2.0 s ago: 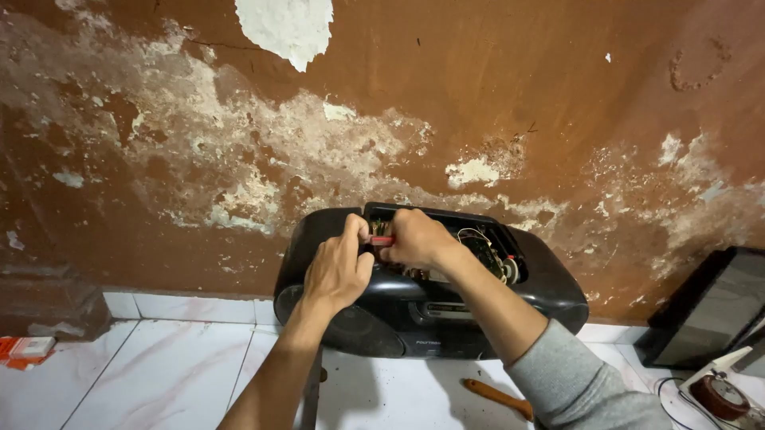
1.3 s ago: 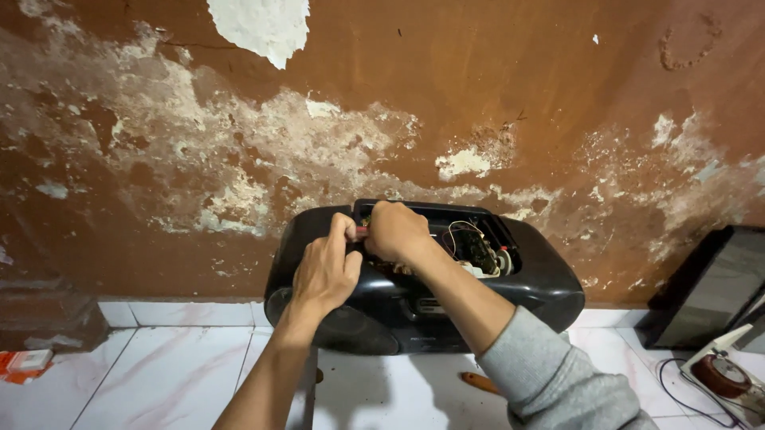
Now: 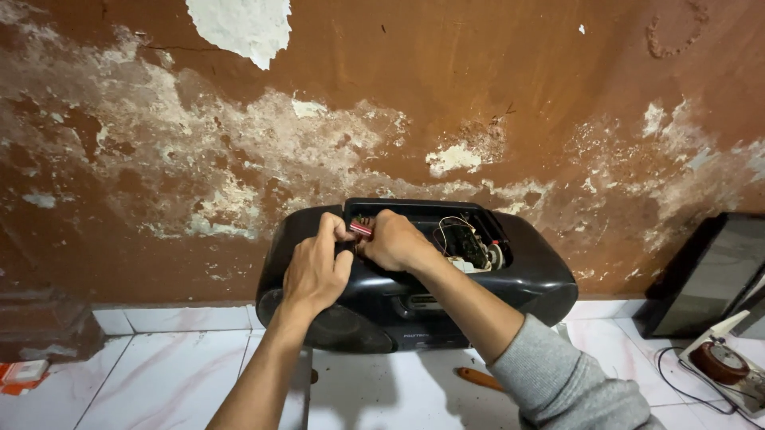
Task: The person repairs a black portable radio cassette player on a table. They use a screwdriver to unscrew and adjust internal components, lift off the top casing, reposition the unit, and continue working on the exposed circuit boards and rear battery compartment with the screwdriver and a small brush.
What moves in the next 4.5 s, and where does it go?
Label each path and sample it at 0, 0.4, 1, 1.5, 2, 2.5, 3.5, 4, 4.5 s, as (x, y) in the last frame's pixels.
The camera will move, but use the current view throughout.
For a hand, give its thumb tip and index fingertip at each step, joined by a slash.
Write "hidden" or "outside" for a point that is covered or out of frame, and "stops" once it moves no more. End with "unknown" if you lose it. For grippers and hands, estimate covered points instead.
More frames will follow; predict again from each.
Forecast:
red-handled screwdriver: (361, 231) (359, 230) (353, 233) (348, 235) (347, 231) (351, 229) (354, 230) (368, 192) (374, 204)
left hand: (341, 257)/(341, 238) (343, 255)/(341, 237) (344, 256)/(342, 237) (341, 254)/(340, 238) (339, 254)/(338, 237) (341, 255)/(339, 238) (337, 253)/(341, 239) (345, 237)/(359, 227) (357, 241)/(361, 237)
right hand: (358, 247)/(373, 250) (360, 248)/(377, 245) (363, 236)/(368, 233) (363, 245)/(370, 241) (361, 249)/(368, 240) (357, 251)/(371, 245) (363, 239)/(375, 236) (360, 191)/(358, 176) (373, 209)/(375, 173)

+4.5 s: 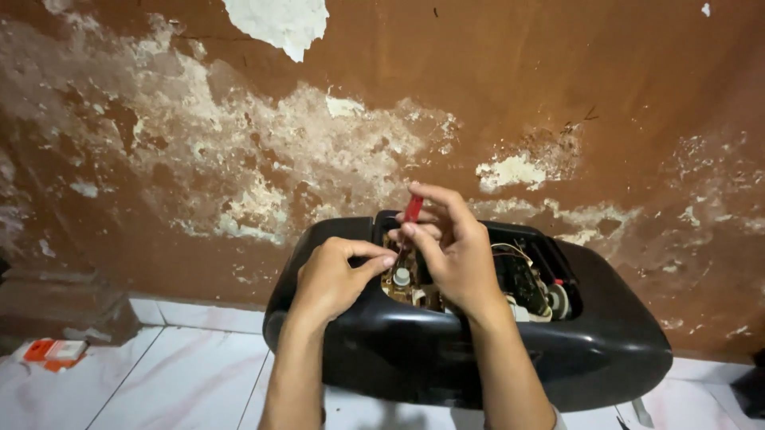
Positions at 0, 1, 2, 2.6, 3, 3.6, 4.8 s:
left hand: (387, 264)/(392, 258) (381, 280)/(387, 277) (384, 278)/(366, 250) stops
right hand: (408, 229)/(414, 184) (417, 231)/(434, 197) (415, 227)/(429, 195) (416, 228)/(430, 195) (416, 229)/(433, 194) (415, 229)/(429, 194) (412, 230)/(421, 193)

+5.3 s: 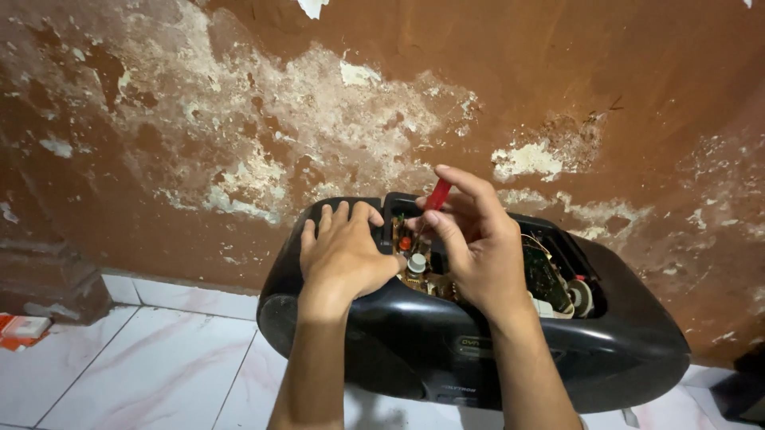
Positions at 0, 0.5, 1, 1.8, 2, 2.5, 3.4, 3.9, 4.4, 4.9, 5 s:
red-handled screwdriver: (433, 208) (432, 208) (440, 204) (444, 208) (444, 210) (445, 213) (421, 195) (438, 218) (421, 217) (414, 221) (414, 219)
left hand: (392, 258)/(375, 228) (395, 260)/(375, 228) (397, 256)/(377, 228) (418, 252)/(421, 244) (420, 254)/(418, 244) (422, 253)/(423, 245) (414, 249)/(417, 243) (413, 249)/(418, 247) (408, 248)/(414, 245) (409, 249)/(408, 239) (405, 248)/(408, 239)
right hand: (431, 212)/(440, 164) (432, 213)/(443, 166) (440, 207)/(452, 168) (434, 210)/(442, 192) (431, 215)/(445, 205) (413, 222)/(441, 213) (419, 190)/(410, 147) (434, 206)/(453, 216) (407, 195)/(445, 214) (410, 212)/(433, 218) (410, 207)/(436, 218)

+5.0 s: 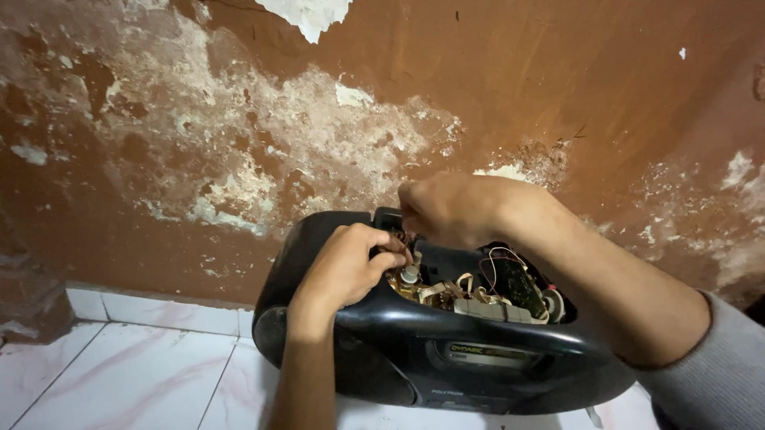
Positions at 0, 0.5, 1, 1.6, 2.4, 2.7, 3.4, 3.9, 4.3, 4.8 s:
red-handled screwdriver: (409, 236) (412, 236) (567, 178) outside outside outside outside stops
left hand: (400, 263)/(401, 255) (399, 264)/(403, 260) (391, 238)/(400, 225) (388, 230)/(337, 211) (411, 298)/(383, 248) (415, 302)/(389, 253) (439, 391)/(440, 316) (501, 378)/(493, 312) (522, 355)/(474, 308) (525, 355)/(478, 310)
right hand: (406, 225)/(428, 235) (399, 233)/(429, 234) (545, 188)/(543, 173) outside outside outside outside outside outside outside

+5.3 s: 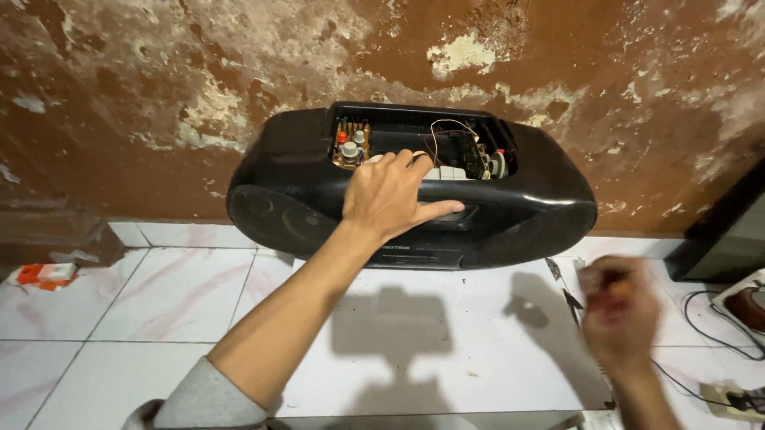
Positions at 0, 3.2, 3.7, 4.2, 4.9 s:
black portable radio cassette player: (412, 188) (400, 270) (375, 250) (371, 231) (407, 208)
red-handled screwdriver: (604, 305) (574, 171) (591, 180) (595, 206) (645, 260)
small orange-handled brush: (612, 287) (578, 235) (587, 243) (583, 249) (623, 243)
right hand: (589, 281)/(595, 269) (542, 162)/(544, 186) (552, 172)/(559, 196) (570, 182)/(566, 216) (626, 228)/(610, 244)

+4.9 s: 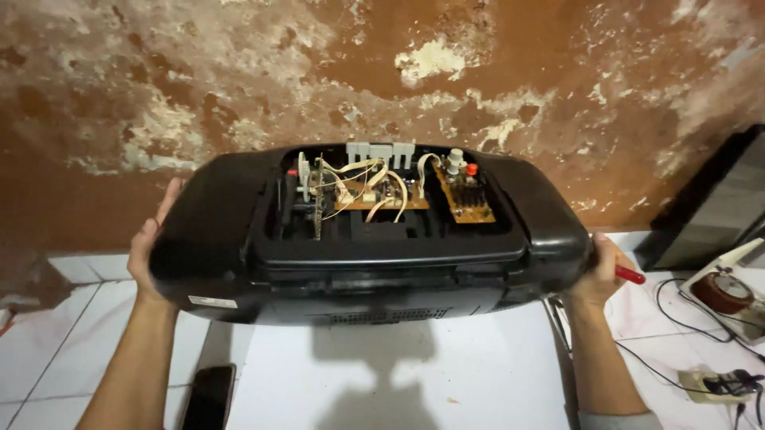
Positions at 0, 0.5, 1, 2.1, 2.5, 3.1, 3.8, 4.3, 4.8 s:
black portable radio cassette player: (373, 235) (378, 232) (377, 224) (397, 233) (382, 238) (352, 240) (341, 244) (352, 241) (360, 240)
red-handled screwdriver: (626, 274) (625, 267) (467, 387) (423, 338) (425, 345) stops
small orange-handled brush: (600, 258) (634, 250) (513, 359) (506, 368) (524, 367) (548, 366) (531, 368) stops
long black battery cover: (382, 287) (389, 279) (395, 275) (392, 286) (384, 291) (354, 298) (348, 306) (373, 363) (418, 386)
left hand: (150, 226)/(181, 185) (268, 224)/(258, 187) (371, 254)/(359, 228) (254, 74)/(309, 127) (249, 84)/(301, 135) (249, 85)/(269, 147) (251, 91)/(261, 146) (258, 89)/(283, 148) (268, 82)/(296, 149)
right hand: (605, 238)/(589, 255) (619, 232)/(631, 231) (468, 358)/(471, 343) (450, 362)/(448, 346) (455, 364)/(464, 351) (417, 371)/(430, 351) (296, 343)/(292, 328) (318, 386)/(317, 382) (349, 420)/(358, 420)

